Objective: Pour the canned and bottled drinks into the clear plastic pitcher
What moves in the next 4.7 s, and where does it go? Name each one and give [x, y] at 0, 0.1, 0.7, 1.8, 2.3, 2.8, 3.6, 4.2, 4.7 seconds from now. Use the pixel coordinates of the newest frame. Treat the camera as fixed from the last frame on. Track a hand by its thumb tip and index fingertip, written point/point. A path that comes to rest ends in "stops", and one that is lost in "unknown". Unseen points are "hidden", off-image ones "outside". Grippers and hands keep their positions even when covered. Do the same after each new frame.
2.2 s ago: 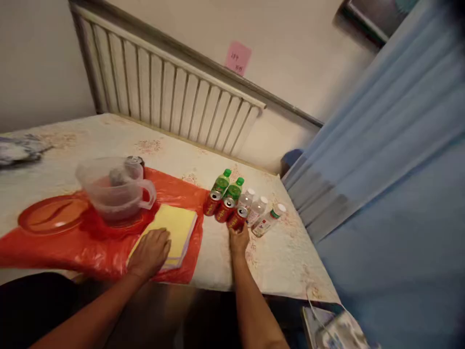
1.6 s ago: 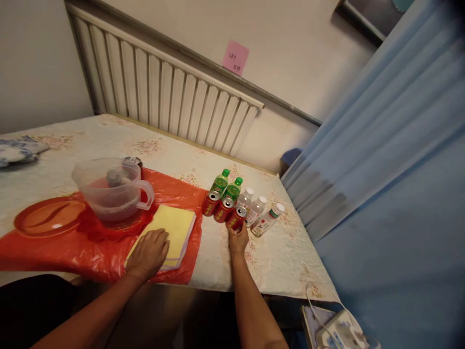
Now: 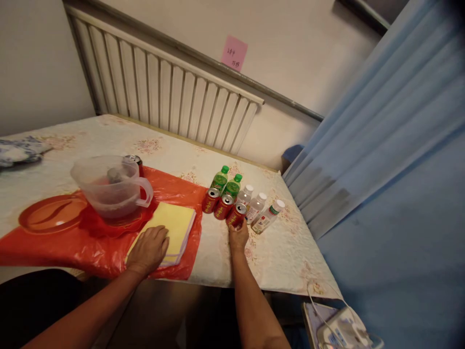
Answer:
dark red can with black top band: [134, 164] [134, 164] [134, 164] [134, 164] [134, 164] [134, 164] [134, 164] [137, 168] [174, 174]
left hand: [167, 238]/[168, 232] [167, 237]/[168, 232] [167, 237]/[169, 233] [167, 238]/[168, 232] [165, 239]/[168, 235] [164, 242]/[168, 239] [160, 246]/[168, 240] [158, 247]/[167, 240] [163, 239]/[170, 224]
right hand: [231, 223]/[240, 216] [231, 222]/[240, 216] [231, 223]/[240, 216] [231, 224]/[240, 216] [231, 224]/[240, 218] [231, 231]/[240, 226] [143, 172]/[145, 161] [132, 173]/[128, 164] [171, 176]/[167, 162]

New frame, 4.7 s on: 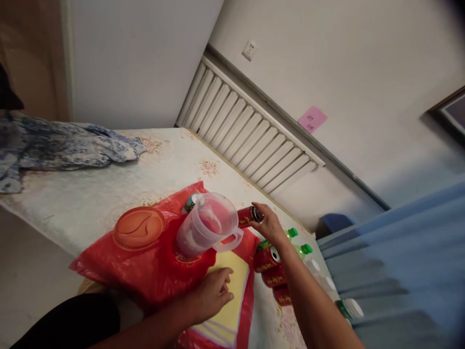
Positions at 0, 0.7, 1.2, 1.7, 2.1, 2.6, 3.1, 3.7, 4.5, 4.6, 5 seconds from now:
dark red can with black top band: [249, 216] [241, 282] [238, 279] [236, 281] [231, 283] [229, 290] [226, 288] [212, 239] stops
clear plastic pitcher: [207, 226] [207, 226] [207, 226] [207, 226] [207, 226] [206, 226] [229, 209] [264, 235] [255, 255] stops
left hand: [228, 296]/[233, 276] [234, 304]/[239, 267] [231, 299]/[236, 266] [228, 304]/[237, 267] [222, 312]/[234, 269] [216, 325]/[233, 280] [211, 319]/[230, 277] [207, 259]/[213, 229] [203, 253]/[208, 228] stops
right hand: [251, 221]/[250, 203] [245, 295]/[248, 261] [254, 277]/[253, 275] [251, 277]/[255, 283] [245, 271]/[248, 272] [236, 233]/[230, 246] [263, 209]/[266, 228] [297, 219]/[307, 239] [277, 233]/[275, 228] [274, 233]/[273, 228] [271, 231]/[269, 227]

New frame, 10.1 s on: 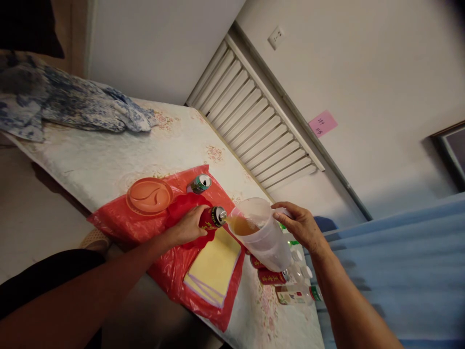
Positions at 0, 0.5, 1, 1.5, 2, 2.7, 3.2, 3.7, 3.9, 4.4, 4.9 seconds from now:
dark red can with black top band: [213, 218] [212, 218] [212, 219] [210, 213] [191, 194] [184, 208] [205, 254] [237, 305] [250, 310] [281, 303] [282, 292]
clear plastic pitcher: [259, 235] [260, 234] [257, 234] [254, 230] [225, 203] [218, 206] stops
left hand: [204, 231]/[212, 212] [204, 231]/[211, 212] [205, 231]/[211, 212] [205, 226]/[208, 204] [196, 205]/[187, 186] [193, 220]/[179, 196] [210, 274]/[201, 239] [234, 325]/[235, 285] [238, 324]/[242, 286] [220, 263]/[220, 252] [221, 263]/[220, 251]
right hand: [273, 214]/[272, 212] [272, 214]/[270, 212] [270, 215]/[269, 213] [294, 207]/[285, 216] [259, 204]/[257, 217] [246, 215]/[240, 225] [245, 247]/[241, 237] [234, 325]/[238, 290] [250, 326]/[251, 298] [280, 305]/[283, 294] [279, 294]/[286, 288]

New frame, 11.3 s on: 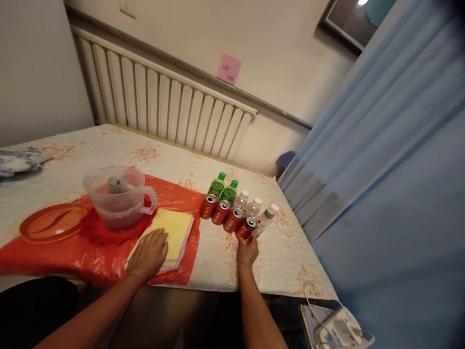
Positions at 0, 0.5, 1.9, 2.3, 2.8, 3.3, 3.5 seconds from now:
right hand: [242, 237]/[248, 234] [243, 236]/[248, 234] [243, 236]/[248, 233] [244, 236]/[249, 234] [234, 239]/[231, 235] [230, 240]/[228, 229] [230, 241]/[227, 230]

